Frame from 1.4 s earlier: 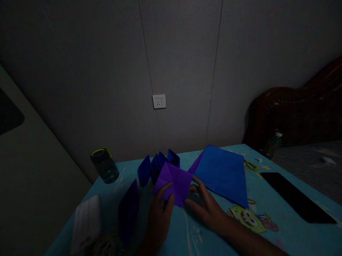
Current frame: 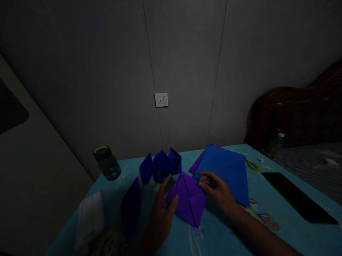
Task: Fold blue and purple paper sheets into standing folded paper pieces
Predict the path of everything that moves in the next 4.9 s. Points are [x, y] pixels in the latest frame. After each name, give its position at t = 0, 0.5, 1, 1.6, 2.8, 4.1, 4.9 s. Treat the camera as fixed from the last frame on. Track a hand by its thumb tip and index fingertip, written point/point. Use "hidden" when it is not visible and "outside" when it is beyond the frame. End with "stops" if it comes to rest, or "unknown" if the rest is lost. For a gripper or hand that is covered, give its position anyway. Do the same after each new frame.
purple paper folded boat: [188, 198] [186, 197] [188, 189] [186, 188] [184, 185] [187, 193] [190, 210]
left hand: [176, 194]/[170, 177] [177, 194]/[178, 190] [181, 200]/[183, 192] [178, 193]/[170, 177] [179, 196]/[178, 190] [177, 200]/[176, 190] [185, 206]/[187, 198]
right hand: [199, 183]/[197, 176] [196, 191]/[190, 187] [200, 187]/[199, 194] [198, 183]/[195, 177] [197, 192]/[192, 184] [201, 194]/[191, 189] [187, 206]/[184, 194]

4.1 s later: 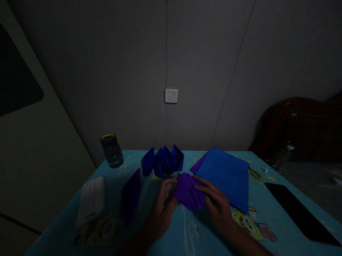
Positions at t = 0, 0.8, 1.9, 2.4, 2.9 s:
purple paper folded boat: [189, 191] [189, 207] [204, 194] [193, 187] [189, 197]
left hand: [178, 196]/[178, 186] [184, 203]/[187, 196] [191, 215]/[198, 207] [188, 201]/[189, 190] [193, 201]/[193, 210]
right hand: [202, 194]/[193, 188] [187, 204]/[185, 191] [214, 176]/[213, 172] [200, 183]/[197, 176] [196, 186]/[193, 200]

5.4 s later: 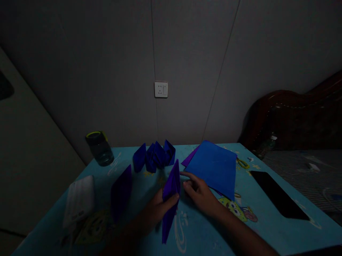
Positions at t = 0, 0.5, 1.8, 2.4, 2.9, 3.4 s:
purple paper folded boat: [172, 198] [176, 198] [167, 204] [132, 208] [135, 205] [138, 202]
left hand: [177, 194]/[179, 183] [179, 194]/[180, 183] [152, 204]/[150, 184] [114, 223]/[121, 209] unknown
right hand: [182, 182]/[178, 175] [176, 188]/[174, 192] [174, 193]/[173, 177] [143, 205]/[144, 188] [211, 201]/[201, 195] [205, 183]/[199, 178]

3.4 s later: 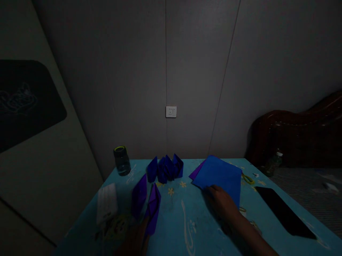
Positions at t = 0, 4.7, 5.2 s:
blue paper sheet: [220, 178] [201, 227] [207, 221]
right hand: [210, 195]/[205, 190] [218, 245]/[211, 228] unknown

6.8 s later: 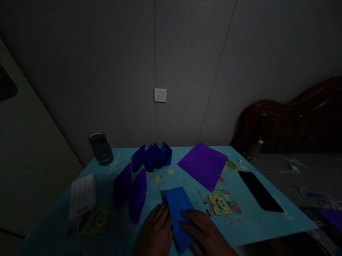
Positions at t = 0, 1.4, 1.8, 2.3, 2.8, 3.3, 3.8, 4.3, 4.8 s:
blue paper sheet: [181, 215] [186, 219] [182, 221] [183, 221] [186, 221] [190, 219] [188, 223] [192, 221] [191, 215]
left hand: [167, 226]/[178, 210] [188, 241]/[191, 223] [167, 217]/[167, 203] [171, 218]/[174, 202] [170, 215]/[179, 199] [183, 244]/[191, 226] [174, 218]/[181, 209] [174, 220]/[179, 199] [168, 219]/[179, 218]
right hand: [191, 243]/[179, 225] [204, 219]/[195, 217] [201, 231]/[191, 216] [200, 231]/[192, 219] [199, 237]/[192, 217] [204, 235]/[195, 222] [196, 211]/[193, 204] [210, 220]/[206, 202] [214, 219]/[207, 216]

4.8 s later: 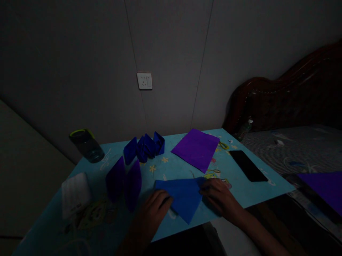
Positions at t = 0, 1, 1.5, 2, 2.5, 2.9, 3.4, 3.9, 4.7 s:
left hand: [163, 203]/[173, 200] [166, 196]/[173, 188] [187, 205]/[188, 193] [158, 205]/[169, 197] [149, 198]/[160, 190] [149, 203]/[163, 191] [156, 197]/[164, 191] [163, 192]/[166, 193] [161, 197]/[171, 194]
right hand: [206, 196]/[200, 195] [209, 194]/[202, 191] [207, 194]/[201, 191] [201, 188]/[198, 190] [205, 194]/[199, 194] [204, 192]/[199, 192] [205, 190]/[199, 190] [203, 186]/[197, 176] [204, 186]/[198, 181]

